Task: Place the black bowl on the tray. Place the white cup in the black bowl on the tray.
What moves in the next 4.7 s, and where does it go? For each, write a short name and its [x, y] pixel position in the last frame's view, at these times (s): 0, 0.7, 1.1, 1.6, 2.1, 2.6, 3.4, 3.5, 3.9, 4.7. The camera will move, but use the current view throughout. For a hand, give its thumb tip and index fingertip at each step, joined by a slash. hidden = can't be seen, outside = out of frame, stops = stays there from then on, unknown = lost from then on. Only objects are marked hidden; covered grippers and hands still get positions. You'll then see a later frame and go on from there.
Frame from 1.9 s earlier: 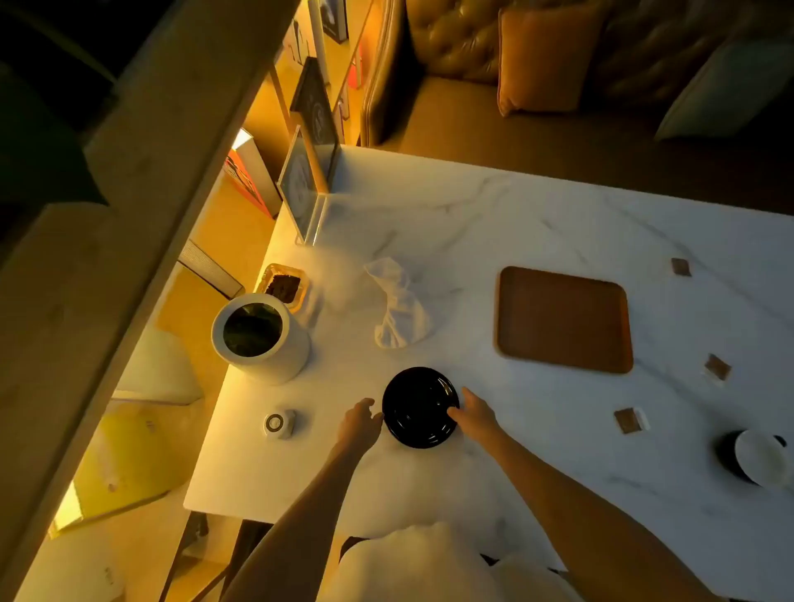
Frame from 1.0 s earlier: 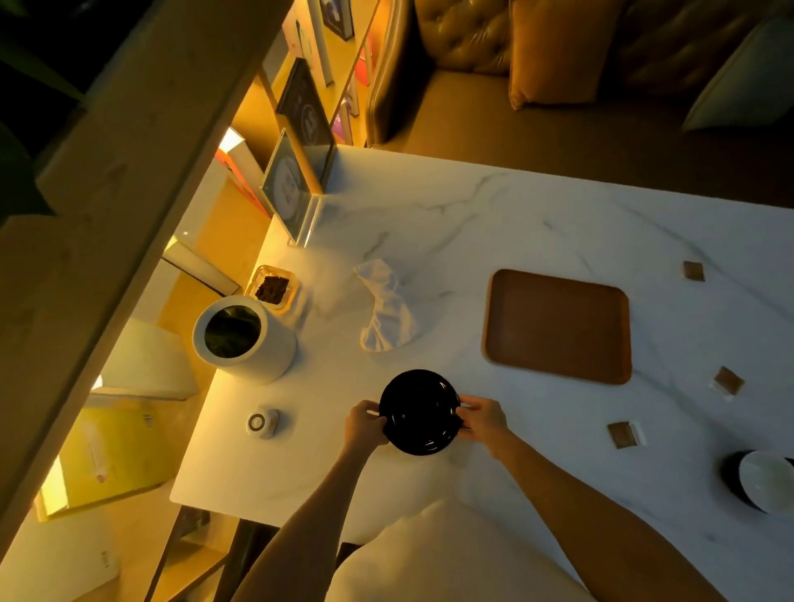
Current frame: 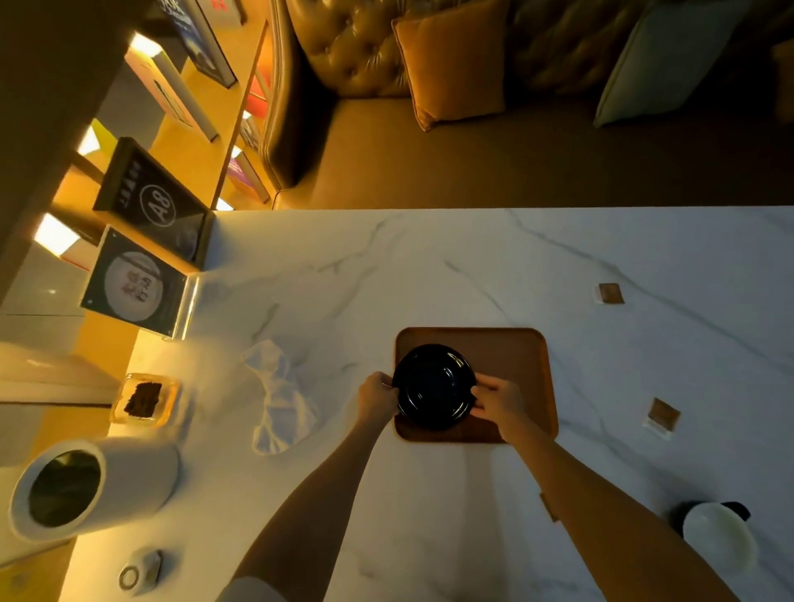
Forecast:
left hand: [393, 395]/[393, 386] [395, 388]/[395, 380] [395, 386]/[395, 380] [394, 385]/[395, 380] [394, 386]/[395, 382] [395, 386]/[396, 383] [393, 423]/[377, 408] [393, 435]/[377, 419] [424, 500]/[403, 460] [489, 583]/[462, 537]
right hand: [474, 394]/[475, 379] [473, 388]/[476, 375] [475, 386]/[476, 373] [475, 387]/[476, 374] [475, 387]/[476, 374] [474, 387]/[476, 375] [499, 416]/[507, 394] [509, 434]/[520, 406] [566, 522]/[584, 481] outside/[653, 553]

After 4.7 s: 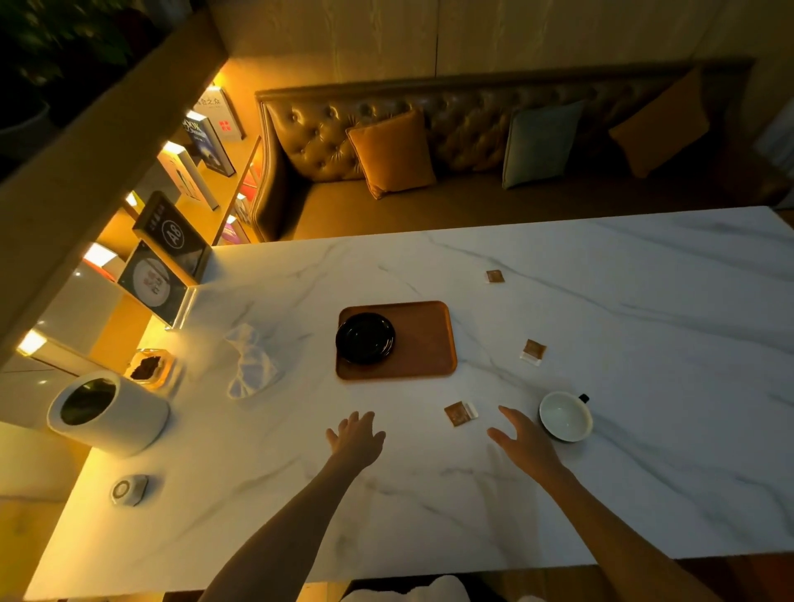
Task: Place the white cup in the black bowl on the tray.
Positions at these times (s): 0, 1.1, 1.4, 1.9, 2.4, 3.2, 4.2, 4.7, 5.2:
white cup with black exterior: [566, 417] [566, 417] [565, 417] [559, 420] [519, 401] [379, 428] [361, 351] [364, 337] [365, 335]
left hand: [384, 430]/[371, 413] [497, 395]/[481, 385] [543, 391]/[523, 383] [547, 419]/[534, 407] [513, 415]/[500, 404] [374, 451]/[366, 421] [353, 363]/[349, 339] [356, 344]/[351, 325] [357, 344]/[354, 324]
right hand: [490, 429]/[501, 407] [597, 407]/[606, 397] [591, 415]/[594, 424] [585, 417]/[578, 411] [541, 392]/[530, 377] [392, 422]/[389, 403] [370, 354]/[374, 338] [372, 338]/[376, 327] [376, 335]/[379, 326]

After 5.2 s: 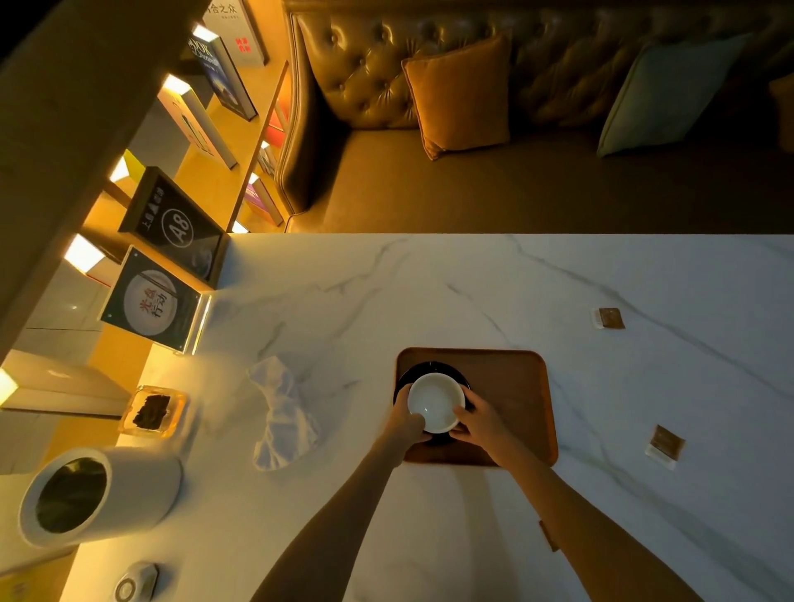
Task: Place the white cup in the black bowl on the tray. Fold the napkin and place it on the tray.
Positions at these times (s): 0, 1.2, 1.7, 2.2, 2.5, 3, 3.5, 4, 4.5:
white napkin: [283, 415] [283, 415] [283, 415] [283, 415] [283, 415] [283, 415] [283, 415] [285, 416] [290, 400]
left hand: [428, 426]/[421, 386] [424, 424]/[419, 387] [423, 425]/[419, 387] [415, 425]/[411, 397] [393, 445]/[386, 416] [351, 473]/[335, 446] [259, 455]/[249, 439] [271, 446]/[267, 445] [271, 410]/[262, 389]
right hand: [452, 410]/[454, 388] [452, 413]/[453, 391] [448, 415]/[453, 391] [457, 410]/[462, 395] [482, 432]/[484, 409] [451, 466]/[457, 423] [311, 431]/[315, 401] [298, 424]/[310, 426] [269, 392]/[268, 386]

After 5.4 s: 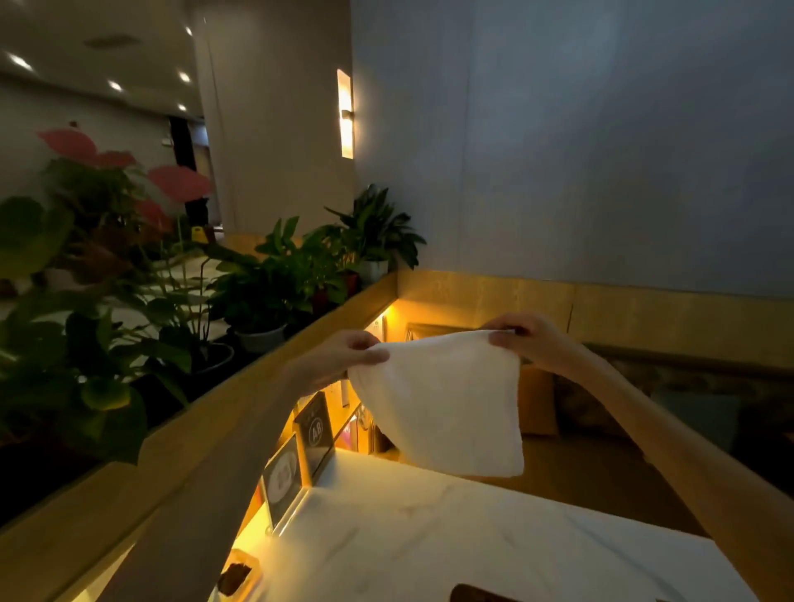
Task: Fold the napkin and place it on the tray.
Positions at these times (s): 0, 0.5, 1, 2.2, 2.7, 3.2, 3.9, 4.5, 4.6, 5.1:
white napkin: [444, 401] [465, 382] [463, 391] [479, 424] [460, 408] [482, 413] [483, 397] [525, 381] [517, 368] [500, 354]
left hand: [390, 356]/[389, 359] [404, 317]/[397, 308] [464, 313]/[464, 315] [481, 336]/[493, 324] [450, 328]/[458, 322] [476, 327]/[469, 316] [482, 377]/[483, 371] [484, 440]/[486, 438] [460, 410]/[464, 404] [413, 337]/[415, 340]
right hand: [493, 338]/[481, 335] [529, 317]/[518, 314] [491, 343]/[473, 322] [475, 333]/[480, 313] [513, 351]/[508, 345] [507, 326]/[499, 309] [471, 305]/[460, 303] [538, 276]/[528, 275] [551, 269]/[542, 267] [592, 301]/[591, 298]

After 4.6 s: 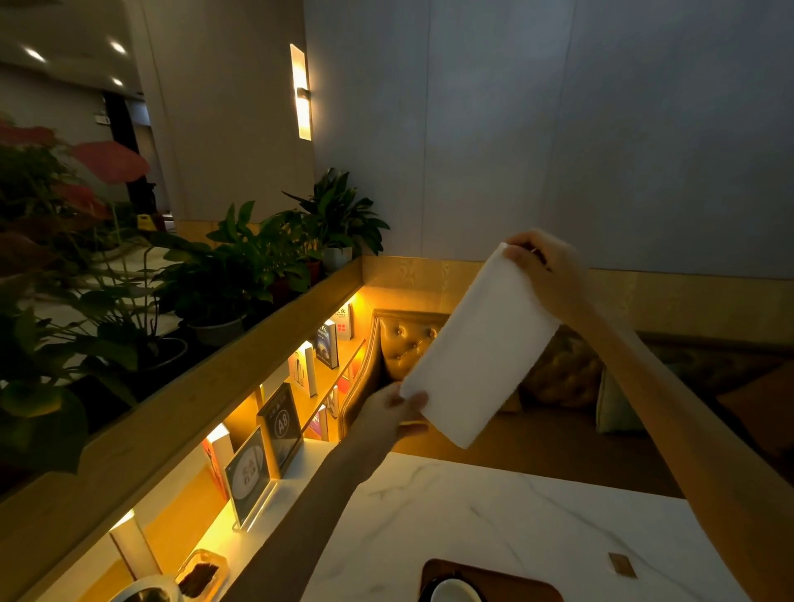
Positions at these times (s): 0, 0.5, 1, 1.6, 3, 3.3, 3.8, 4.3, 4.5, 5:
white napkin: [480, 348] [464, 334] [467, 400] [467, 413] [463, 430] [460, 440] [463, 462] [477, 478] [489, 484] [481, 488]
left hand: [425, 392]/[429, 386] [376, 321]/[378, 323] [412, 359]/[410, 362] [462, 373]/[460, 376] [420, 400]/[420, 397] [416, 407]/[413, 406] [440, 471]/[427, 439] [437, 442]/[445, 444] [456, 457]/[454, 453] [453, 484]/[451, 455]
right hand: [511, 247]/[503, 246] [550, 279]/[549, 276] [519, 352]/[520, 352] [477, 369]/[469, 368] [494, 411]/[491, 393] [489, 422]/[491, 404] [492, 460]/[498, 423] [513, 469]/[503, 448] [520, 476]/[510, 457] [520, 490]/[511, 461]

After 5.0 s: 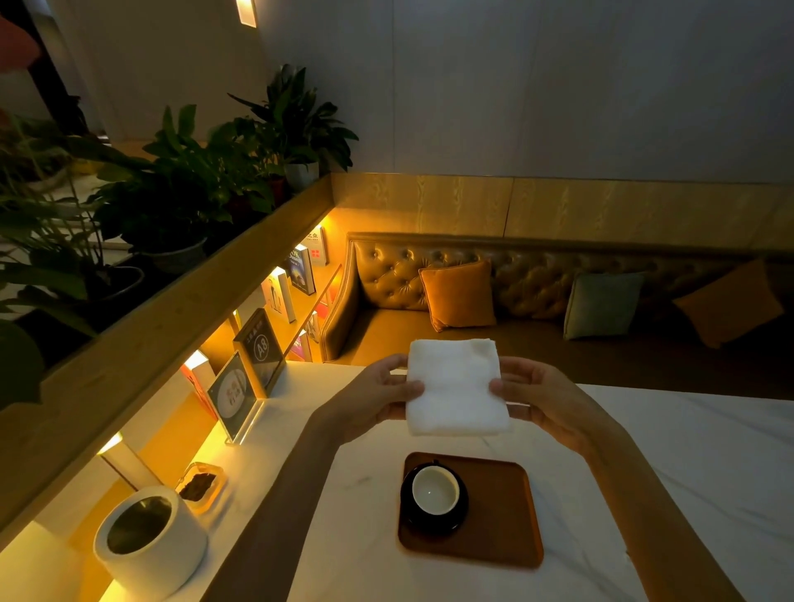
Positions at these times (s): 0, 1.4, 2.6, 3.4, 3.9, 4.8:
white napkin: [455, 386] [469, 379] [468, 427] [517, 481] [511, 520] [504, 521]
left hand: [428, 384]/[426, 360] [401, 381]/[431, 384] [437, 405]/[443, 409] [491, 466]/[497, 473] [488, 505]/[487, 505] [484, 521]/[488, 511]
right hand: [492, 385]/[484, 360] [513, 373]/[506, 370] [501, 422]/[495, 409] [543, 478]/[540, 475] [529, 518]/[532, 517] [519, 529]/[523, 525]

